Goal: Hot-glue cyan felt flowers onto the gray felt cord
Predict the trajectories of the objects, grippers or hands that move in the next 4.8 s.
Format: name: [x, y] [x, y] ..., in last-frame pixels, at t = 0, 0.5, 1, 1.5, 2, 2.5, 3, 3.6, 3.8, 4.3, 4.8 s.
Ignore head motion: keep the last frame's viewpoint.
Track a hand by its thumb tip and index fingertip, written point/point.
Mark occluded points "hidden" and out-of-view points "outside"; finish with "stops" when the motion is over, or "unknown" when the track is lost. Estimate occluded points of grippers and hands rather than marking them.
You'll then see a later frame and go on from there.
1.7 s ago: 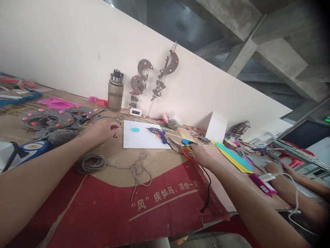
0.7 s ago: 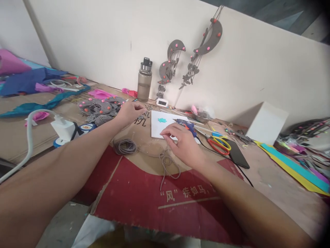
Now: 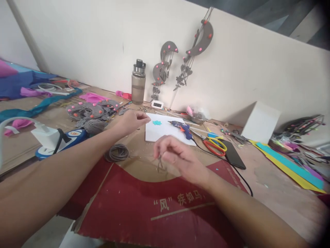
cyan felt flower: [158, 123] [158, 123] [158, 123] [158, 123] [158, 123] [158, 123] [154, 125] [159, 133] [160, 134] [160, 131] [156, 129]
left hand: [151, 120]/[149, 122] [166, 135]/[166, 135] [165, 132]/[161, 139] [165, 128]/[165, 130] [166, 140]/[161, 146] [157, 143]/[156, 139] [151, 145]/[151, 143] [153, 145]/[152, 142] [157, 137]/[155, 138] [159, 134]/[158, 137] [161, 126]/[160, 130]
right hand: [163, 154]/[164, 158] [167, 138]/[168, 142] [167, 138]/[166, 141] [171, 137]/[170, 141] [168, 139]/[166, 141] [167, 135]/[163, 133] [156, 131]/[155, 127] [160, 136]/[160, 136] [161, 136]/[160, 133] [165, 130]/[163, 134] [163, 132]/[159, 127]

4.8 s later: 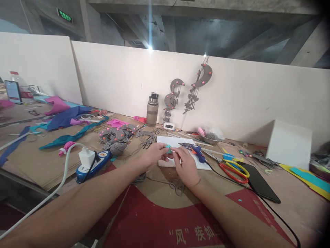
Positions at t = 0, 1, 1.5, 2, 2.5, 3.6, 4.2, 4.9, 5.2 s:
cyan felt flower: [169, 151] [171, 159] [168, 151] [170, 153] [177, 165] [181, 161] [183, 159] hidden hidden
left hand: [174, 148]/[173, 152] [175, 154]/[172, 156] [170, 149]/[168, 149] [174, 150]/[171, 150] [185, 163]/[183, 168] [184, 161]/[185, 158] [184, 159]/[185, 159] [181, 162]/[183, 161] [182, 161]/[183, 161]
right hand: [175, 154]/[171, 149] [183, 148]/[178, 151] [181, 168]/[177, 167] [183, 168]/[181, 169] [188, 164]/[184, 165] [186, 158]/[182, 162] stops

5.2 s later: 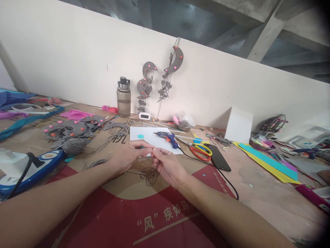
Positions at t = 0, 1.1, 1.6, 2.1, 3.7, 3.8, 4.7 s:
red and yellow handled scissors: [196, 149] [194, 148] [204, 144] [171, 148] [168, 159] [167, 159] hidden
left hand: [152, 150]/[154, 150] [149, 142]/[149, 145] [147, 140]/[146, 141] [146, 139]/[145, 140] [148, 143]/[146, 145] stops
right hand: [154, 149]/[153, 153] [196, 150]/[196, 148] [206, 146]/[206, 139] [173, 156]/[167, 141] [166, 164]/[165, 156] [167, 164]/[166, 156] unknown

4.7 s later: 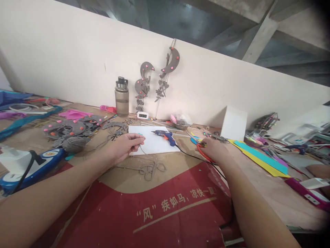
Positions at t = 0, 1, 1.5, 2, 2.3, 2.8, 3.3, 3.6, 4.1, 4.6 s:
cyan felt flower: hidden [139, 135] [142, 140] [143, 141] [147, 145] stops
left hand: [145, 139]/[143, 141] [145, 138]/[145, 130] [145, 144]/[148, 133] [145, 138]/[143, 139] [147, 143]/[146, 141] [148, 143]/[146, 144] [147, 144]/[145, 145] [147, 143]/[145, 145] [146, 143]/[144, 145] [146, 145]/[146, 147]

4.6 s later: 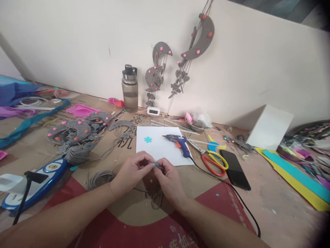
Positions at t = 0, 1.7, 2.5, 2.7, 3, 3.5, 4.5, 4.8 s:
cyan felt flower: [157, 165] [154, 163] [151, 159] [152, 160] [152, 158] [151, 160] [150, 159] [145, 153]
left hand: [155, 165]/[155, 166] [156, 165]/[153, 164] [155, 161]/[152, 160] [156, 162]/[153, 160] [155, 164]/[154, 161] [155, 164]/[152, 161] [153, 160]/[151, 160] [148, 154]/[144, 150]
right hand: [154, 166]/[155, 170] [160, 163]/[159, 163] unknown

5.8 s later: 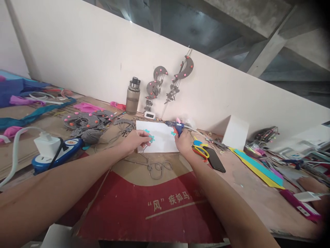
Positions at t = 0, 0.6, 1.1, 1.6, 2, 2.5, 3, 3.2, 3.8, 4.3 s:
blue hot glue gun: [177, 126] [172, 136] [171, 135] [168, 134] [166, 137] stops
cyan felt flower: [151, 138] [152, 145] [152, 146] [150, 138] [148, 135] stops
left hand: [153, 139]/[150, 139] [152, 144]/[150, 145] [154, 145]/[152, 145] [151, 138]/[148, 138] [149, 135]/[146, 136] stops
right hand: [178, 135]/[181, 131] [177, 144]/[178, 141] unknown

